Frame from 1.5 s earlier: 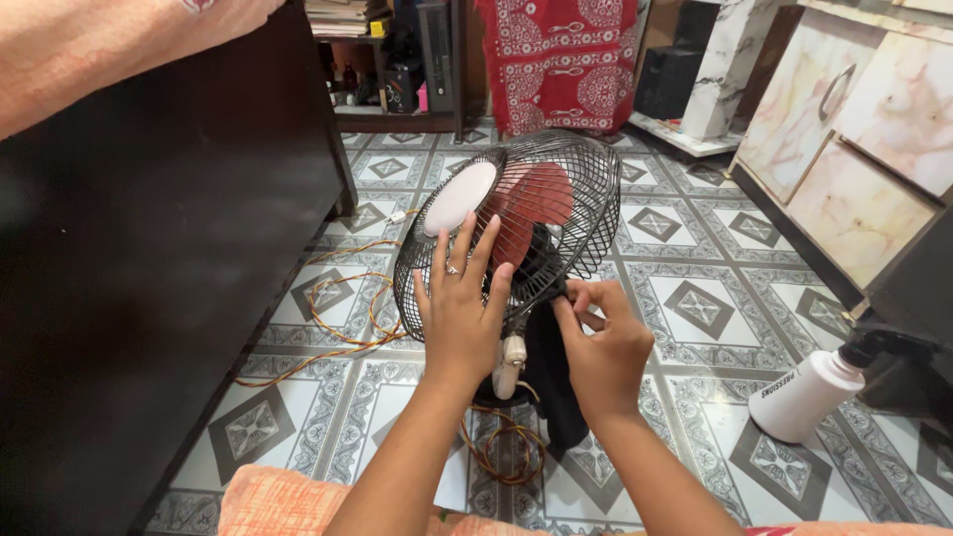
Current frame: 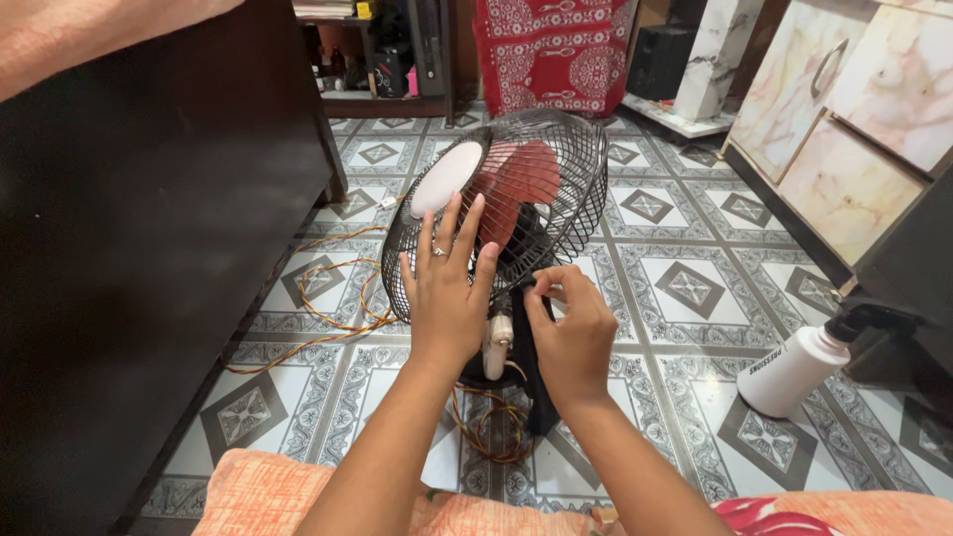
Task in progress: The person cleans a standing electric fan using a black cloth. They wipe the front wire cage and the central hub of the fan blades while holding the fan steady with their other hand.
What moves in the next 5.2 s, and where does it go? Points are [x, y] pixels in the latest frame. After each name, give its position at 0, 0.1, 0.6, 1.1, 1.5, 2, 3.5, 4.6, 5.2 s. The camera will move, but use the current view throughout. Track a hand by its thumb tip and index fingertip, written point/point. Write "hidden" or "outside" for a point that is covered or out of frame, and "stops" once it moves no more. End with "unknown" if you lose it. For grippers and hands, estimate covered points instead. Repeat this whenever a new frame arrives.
black cloth: [533, 365] [534, 369] [535, 376] [532, 375] [538, 386] [536, 332] [540, 359] [595, 389] [614, 391]
right hand: [535, 292]/[547, 292] [535, 293]/[547, 292] [533, 305]/[540, 303] [527, 302]/[543, 300] [548, 318]/[565, 311] [550, 279]/[561, 272] [559, 288]/[561, 280] [615, 339]/[622, 309] [652, 309]/[641, 303]

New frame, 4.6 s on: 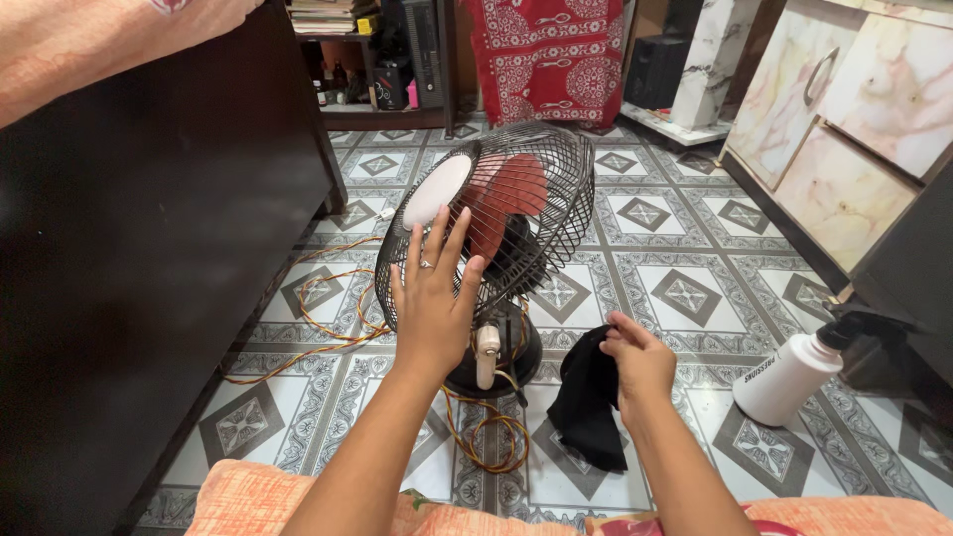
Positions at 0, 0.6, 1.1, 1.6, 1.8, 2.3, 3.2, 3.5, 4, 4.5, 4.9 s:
black cloth: [587, 396] [602, 398] [626, 324] [603, 361] [556, 342] [537, 336] [543, 356] [552, 341] [540, 330] [544, 341] [533, 348]
left hand: [479, 261]/[464, 212] [482, 263]/[466, 214] [481, 264]/[463, 215] [482, 254]/[465, 214] [498, 248]/[476, 203] [497, 252]/[476, 203] [499, 259]/[478, 206] stops
right hand: [606, 346]/[613, 316] [639, 316]/[628, 311] [675, 254]/[684, 247] [629, 267]/[628, 258] [573, 258]/[576, 246] [551, 260]/[553, 250] [574, 274]/[574, 268] [557, 252]/[559, 245] [559, 257]/[560, 250] [564, 264]/[568, 258] [565, 274]/[557, 271]

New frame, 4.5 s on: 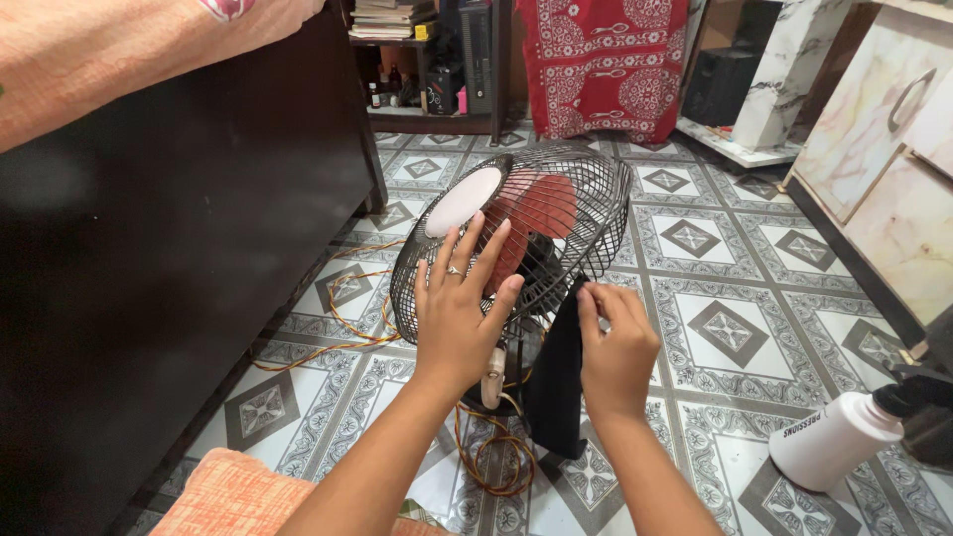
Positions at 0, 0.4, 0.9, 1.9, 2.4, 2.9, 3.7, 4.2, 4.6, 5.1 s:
black cloth: [557, 372] [546, 376] [554, 374] [546, 355] [571, 358] [531, 370] [561, 375] [540, 361] [554, 374] [603, 349]
right hand: [585, 293]/[590, 287] [587, 302]/[580, 298] [582, 310]/[583, 301] [585, 280]/[589, 273] [598, 282]/[601, 273] [550, 313]/[548, 287] [601, 321]/[608, 313] [583, 299]/[577, 294] [586, 300]/[573, 285] [635, 274]/[631, 260]

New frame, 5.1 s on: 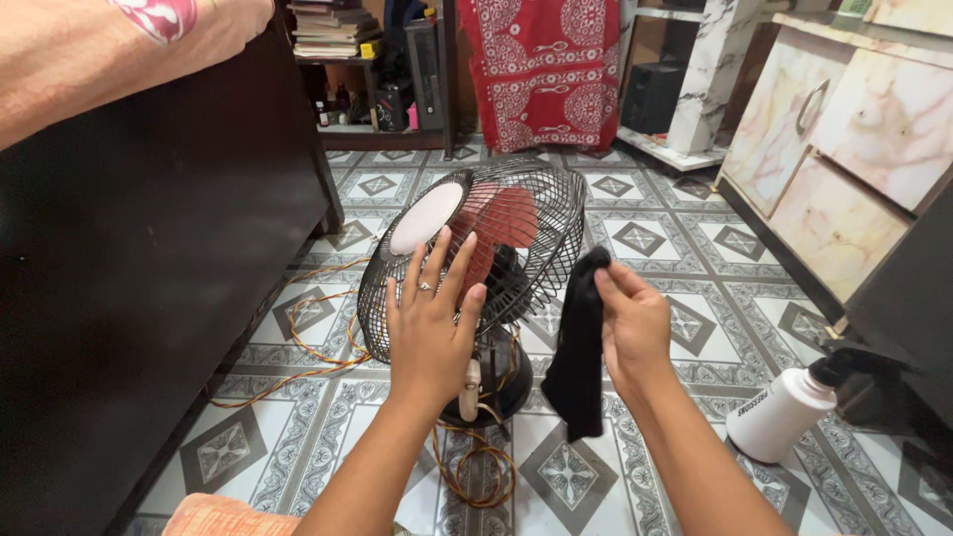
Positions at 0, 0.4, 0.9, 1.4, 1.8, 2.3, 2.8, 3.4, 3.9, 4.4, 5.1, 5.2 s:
black cloth: [578, 350] [539, 346] [563, 339] [568, 326] [552, 341] [551, 345] [566, 323] [560, 343] [558, 347] [559, 363] [577, 344] [563, 331]
black wire-cage fan with red blades: [474, 283] [473, 280] [483, 280] [491, 274] [488, 271] [486, 270] [488, 267] [486, 274] [480, 278] [488, 289] [489, 283] [484, 278]
left hand: [480, 288]/[470, 238] [477, 290]/[467, 239] [481, 290]/[472, 241] [497, 282]/[482, 226] [526, 280]/[505, 217] [527, 279]/[506, 218] [527, 277]/[508, 216] [526, 279]/[505, 220] [524, 279]/[503, 217] [528, 323]/[509, 226] [519, 312]/[488, 219] [518, 313]/[487, 219]
right hand: [601, 274]/[596, 262] [557, 288]/[555, 275] [560, 291]/[559, 285] [575, 265]/[580, 252] [568, 273]/[570, 260] [562, 283]/[570, 279] [568, 254]/[577, 248] [560, 271]/[566, 270] [563, 272]/[572, 268] [567, 290]/[578, 290] [582, 249]/[591, 252] [569, 267]/[583, 267]

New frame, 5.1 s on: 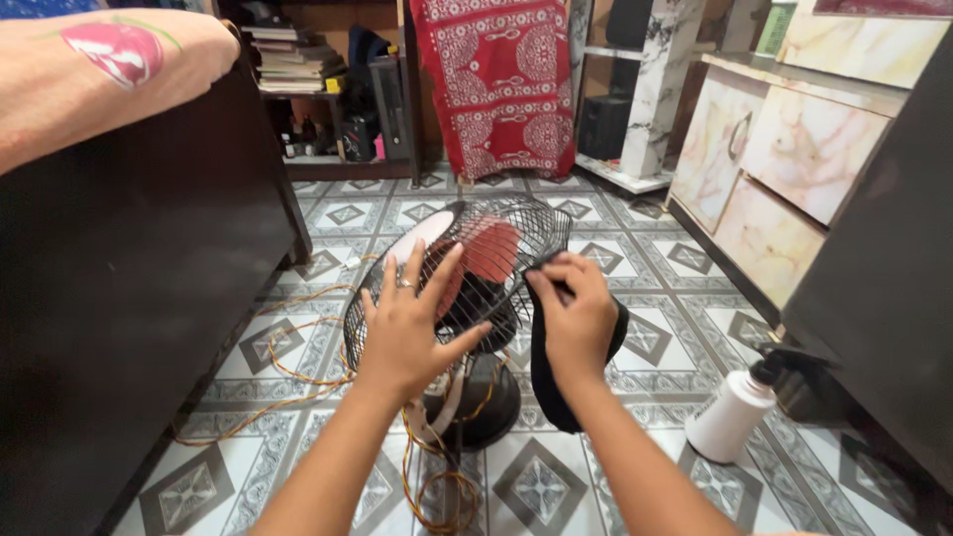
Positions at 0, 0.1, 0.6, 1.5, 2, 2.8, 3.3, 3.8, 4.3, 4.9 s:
black cloth: [545, 357] [532, 346] [529, 371] [544, 388] [531, 372] [530, 386] [540, 378] [542, 399] [532, 375] [543, 419]
right hand: [543, 270]/[553, 272] [533, 287]/[546, 286] [537, 295]/[549, 284] [553, 325]/[555, 312] [556, 311]/[552, 294] [548, 316]/[542, 296] [549, 331]/[531, 302] [560, 333]/[559, 319] [536, 296]/[544, 288] [548, 335]/[554, 333]

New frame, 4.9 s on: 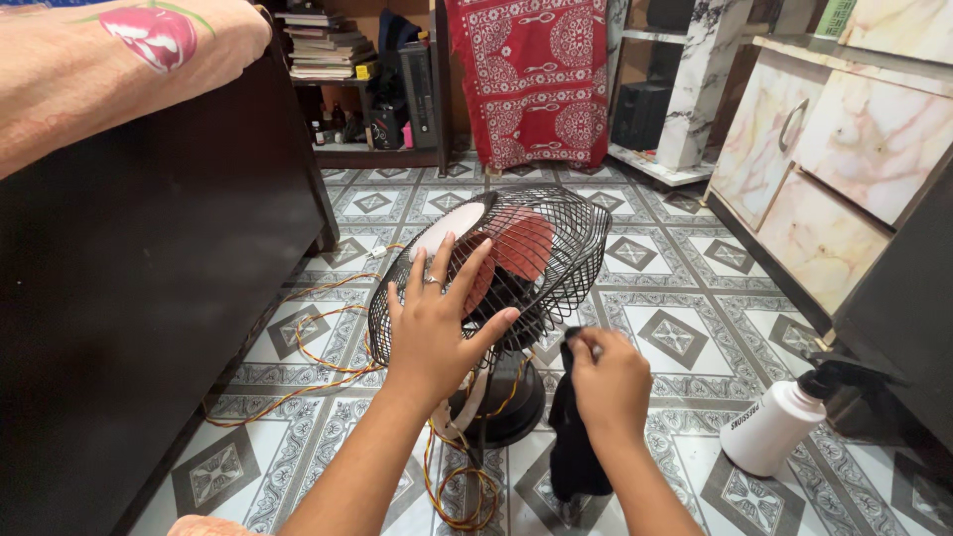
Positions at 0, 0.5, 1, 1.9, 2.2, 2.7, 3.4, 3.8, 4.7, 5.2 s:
black cloth: [572, 424] [555, 373] [545, 400] [539, 396] [547, 422] [519, 393] [514, 393] [524, 425] [567, 389] [653, 383]
black wire-cage fan with red blades: [488, 298] [481, 297] [476, 297] [470, 305] [467, 306] [465, 306] [465, 305] [468, 306] [480, 308] [490, 299]
left hand: [517, 317]/[487, 244] [508, 309]/[484, 244] [479, 291]/[482, 244] [483, 295]/[486, 247] [483, 295]/[484, 247] [484, 296]/[485, 248] [485, 297]/[487, 250] [487, 296]/[489, 249] [484, 298]/[486, 252] [582, 342]/[590, 299]
right hand: [580, 335]/[586, 334] [559, 296]/[568, 277] [556, 300]/[552, 278] [552, 321]/[544, 305] [535, 317]/[522, 297] [524, 331]/[511, 307] [542, 335]/[529, 316] [518, 341]/[509, 303] [623, 343]/[589, 304] [705, 326]/[701, 317]

